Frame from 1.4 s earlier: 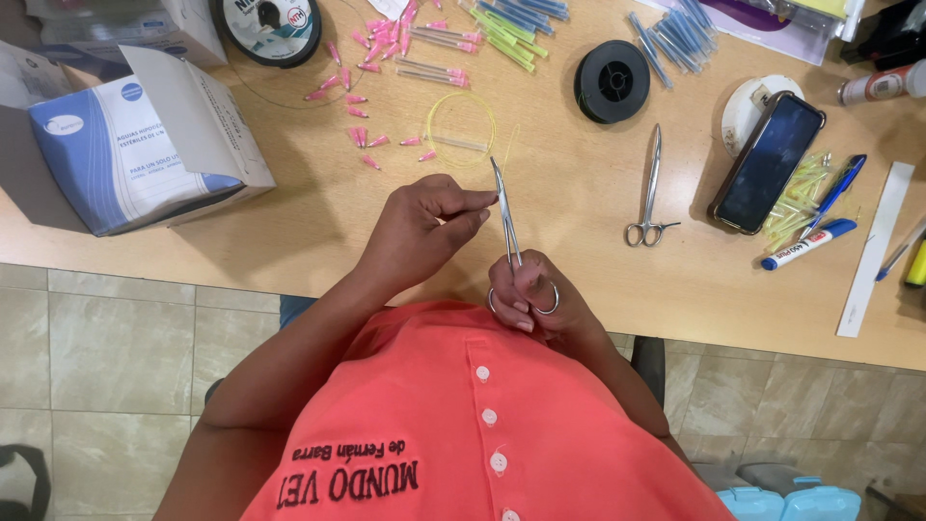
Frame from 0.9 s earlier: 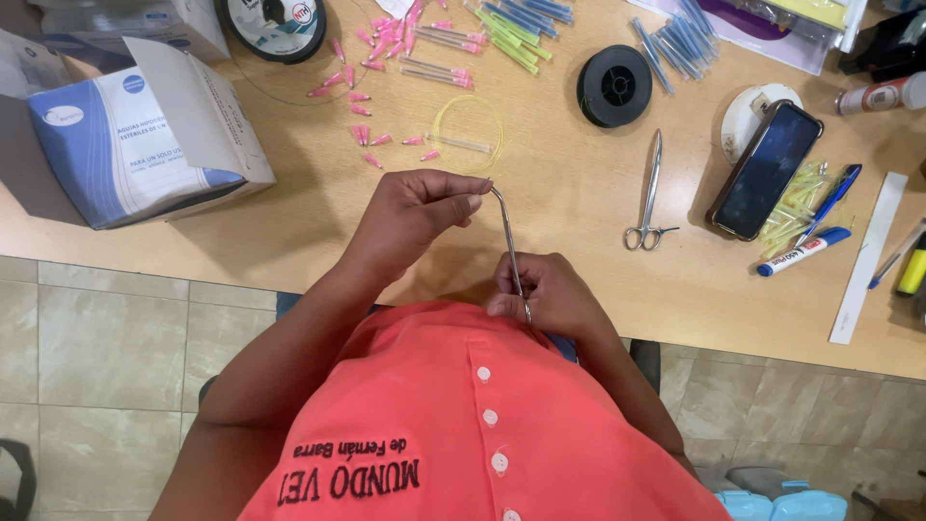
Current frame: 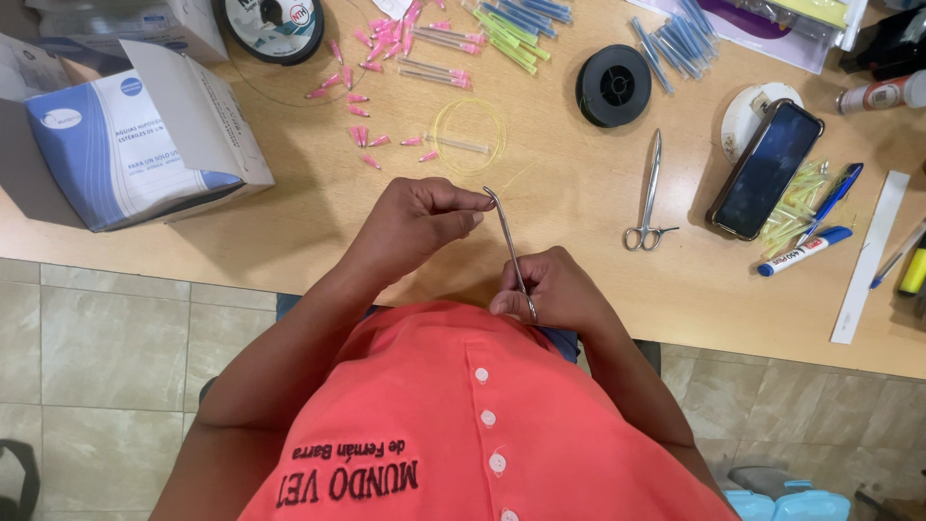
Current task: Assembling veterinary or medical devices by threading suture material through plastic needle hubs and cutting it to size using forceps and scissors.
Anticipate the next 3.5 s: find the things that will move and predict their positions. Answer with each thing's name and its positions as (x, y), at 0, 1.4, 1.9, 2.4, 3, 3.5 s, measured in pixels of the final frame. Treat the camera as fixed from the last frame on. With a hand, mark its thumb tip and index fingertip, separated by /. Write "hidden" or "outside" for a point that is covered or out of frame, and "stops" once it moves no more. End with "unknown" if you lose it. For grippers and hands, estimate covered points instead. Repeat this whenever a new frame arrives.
coil of yellow suture thread: (467, 136) (467, 136) (467, 136) (517, 177) (497, 165) hidden
small metal needle: (491, 204) (471, 169) (473, 187) (489, 207) (490, 202) hidden
left hand: (480, 217)/(492, 200) (465, 183)/(474, 169) (468, 195)/(477, 186) (482, 216)/(492, 209) (488, 214)/(499, 211) (482, 199)/(494, 186)
right hand: (487, 303)/(505, 302) (517, 302)/(536, 236) (533, 277)/(530, 220) (501, 191)/(505, 196) (498, 191)/(496, 196) (493, 179)/(487, 180)

